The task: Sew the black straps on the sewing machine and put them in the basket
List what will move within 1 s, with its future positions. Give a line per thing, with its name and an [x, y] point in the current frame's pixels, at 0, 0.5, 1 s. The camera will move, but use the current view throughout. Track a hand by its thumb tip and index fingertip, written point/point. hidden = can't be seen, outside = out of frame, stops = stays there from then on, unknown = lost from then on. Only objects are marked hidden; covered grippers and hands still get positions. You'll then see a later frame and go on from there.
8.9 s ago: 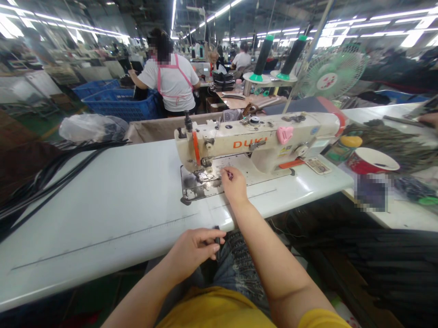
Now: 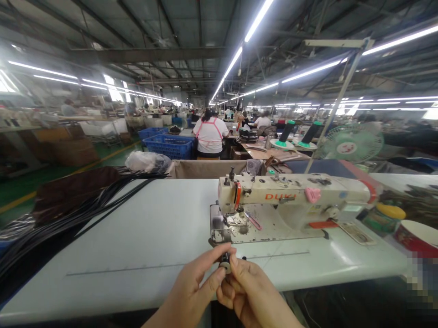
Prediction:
silver thread bobbin: [224, 267] [214, 258] [223, 278]
metal bobbin case: [224, 260] [218, 257] [226, 277]
left hand: [223, 268]/[227, 246] [214, 252]/[219, 243] [225, 273]/[227, 261]
right hand: [236, 254]/[229, 278] [239, 249]/[243, 274] [234, 254]/[242, 277]

